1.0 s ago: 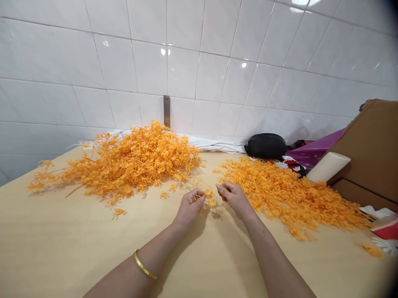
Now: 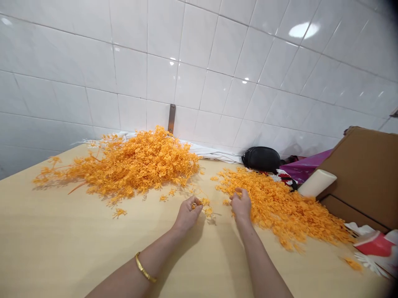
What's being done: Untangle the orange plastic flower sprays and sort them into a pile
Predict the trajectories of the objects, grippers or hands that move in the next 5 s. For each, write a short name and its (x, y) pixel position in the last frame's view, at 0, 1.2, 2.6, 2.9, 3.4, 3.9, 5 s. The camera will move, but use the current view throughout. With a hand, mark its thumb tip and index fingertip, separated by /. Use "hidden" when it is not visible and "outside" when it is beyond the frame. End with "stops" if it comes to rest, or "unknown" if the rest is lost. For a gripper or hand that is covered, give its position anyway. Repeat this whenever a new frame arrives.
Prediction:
orange plastic flower spray: (206, 207) (203, 199) (206, 200) (211, 200) (210, 202) (213, 209) (199, 195)
left hand: (205, 205)/(202, 208) (200, 194)/(200, 203) (214, 211)/(211, 221) (209, 208)/(208, 218) (212, 217)/(208, 226) unknown
right hand: (235, 189)/(231, 185) (224, 186)/(223, 195) (226, 187)/(223, 198) (222, 191)/(224, 192) (224, 184)/(223, 188) (219, 186)/(219, 193) (204, 198)/(204, 204)

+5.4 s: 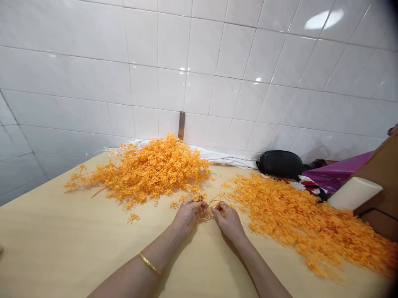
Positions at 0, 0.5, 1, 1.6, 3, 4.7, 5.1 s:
orange plastic flower spray: (208, 205) (204, 203) (210, 202) (215, 200) (217, 210) hidden (230, 214)
left hand: (204, 202)/(203, 202) (201, 202)/(192, 204) (210, 201)/(207, 210) (214, 201)/(211, 211) (224, 217)/(220, 225) unknown
right hand: (215, 208)/(217, 214) (247, 200)/(244, 200) (215, 208)/(215, 199) (244, 196)/(244, 203) (211, 207)/(212, 210) (271, 208)/(267, 206) (263, 211)/(257, 209)

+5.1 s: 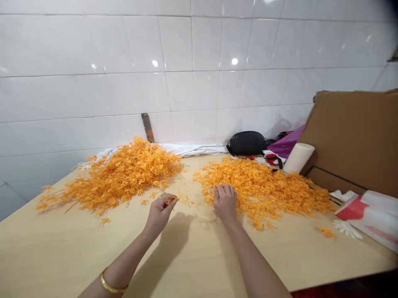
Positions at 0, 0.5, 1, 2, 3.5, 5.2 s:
orange plastic flower spray: (183, 199) (182, 201) (171, 205) (164, 233) (172, 243) hidden
left hand: (177, 200)/(179, 202) (172, 202)/(173, 205) (162, 203)/(162, 209) (153, 262)/(155, 246) (136, 254)/(140, 253) (194, 175)/(188, 170)
right hand: (216, 191)/(215, 189) (202, 204)/(200, 192) (213, 199)/(207, 191) (204, 199)/(205, 198) (210, 195)/(210, 193) (197, 207)/(196, 210)

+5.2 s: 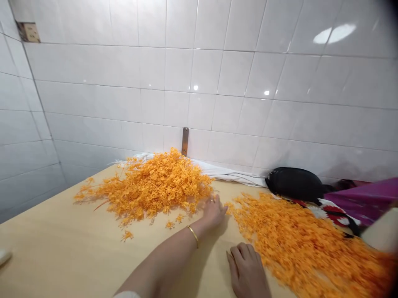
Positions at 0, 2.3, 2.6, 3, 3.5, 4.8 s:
left hand: (228, 206)/(219, 196) (134, 175)/(135, 170) (147, 197)/(149, 189) (150, 204)/(151, 202) (130, 176)/(126, 177) (59, 32)/(60, 49)

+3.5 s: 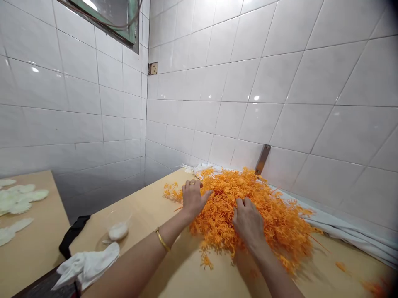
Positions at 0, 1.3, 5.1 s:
left hand: (213, 193)/(206, 192) (217, 59)/(215, 73) outside
right hand: (235, 208)/(235, 207) (203, 213)/(210, 200) outside

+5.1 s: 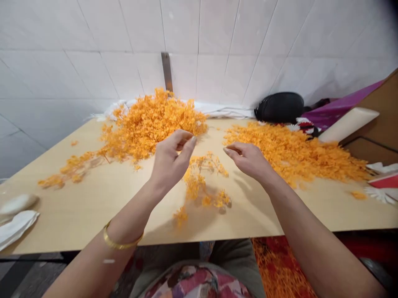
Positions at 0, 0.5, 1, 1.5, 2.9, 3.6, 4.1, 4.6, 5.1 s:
orange plastic flower spray: (200, 184) (194, 155) (182, 164) (179, 165) (178, 165) (184, 164) (188, 163) (195, 161) (196, 160)
left hand: (194, 144)/(197, 142) (185, 169)/(190, 172) (212, 156)/(213, 155) (205, 152)/(207, 150) (205, 152)/(207, 151) (219, 158)/(220, 158) (225, 164)/(225, 167) (227, 164)/(228, 165) (226, 165)/(226, 169)
right hand: (225, 151)/(227, 157) (212, 159)/(219, 161) (210, 164)/(209, 161) (209, 156)/(211, 158) (207, 163)/(212, 167) (224, 147)/(224, 150) (249, 137)/(252, 148) (230, 144)/(226, 150) (254, 139)/(256, 146)

